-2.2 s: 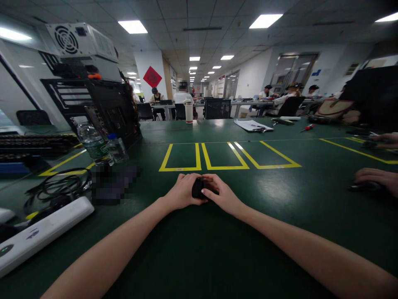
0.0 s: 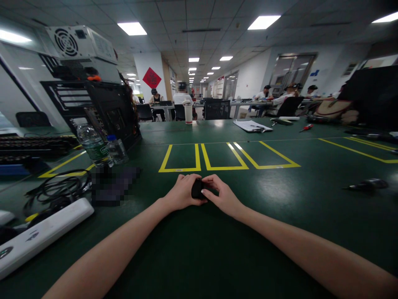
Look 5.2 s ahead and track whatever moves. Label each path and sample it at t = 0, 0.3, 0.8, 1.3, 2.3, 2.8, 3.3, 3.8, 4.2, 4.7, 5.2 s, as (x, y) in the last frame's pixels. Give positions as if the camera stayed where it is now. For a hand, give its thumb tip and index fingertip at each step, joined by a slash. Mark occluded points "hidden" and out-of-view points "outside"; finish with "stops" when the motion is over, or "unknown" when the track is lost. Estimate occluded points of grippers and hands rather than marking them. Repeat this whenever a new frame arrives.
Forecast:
black cylindrical mechanical part: (198, 189) (198, 189) (198, 189) (198, 189) (197, 186) (198, 184) (162, 212) (74, 255) (162, 196) (196, 191) (195, 190)
left hand: (206, 202)/(205, 180) (205, 203)/(204, 180) (206, 203)/(205, 180) (205, 203)/(205, 180) (204, 196)/(199, 181) (202, 193)/(198, 181) (169, 224)/(171, 206) (84, 263)/(90, 228) (173, 205)/(171, 189) (205, 206)/(205, 181) (204, 205)/(203, 176)
right hand: (205, 191)/(202, 181) (204, 193)/(201, 184) (204, 191)/(201, 181) (205, 190)/(202, 181) (211, 181)/(208, 173) (209, 189)/(208, 180) (172, 217)/(168, 204) (72, 267)/(80, 241) (166, 200)/(163, 191) (202, 196)/(199, 186) (202, 197)/(198, 186)

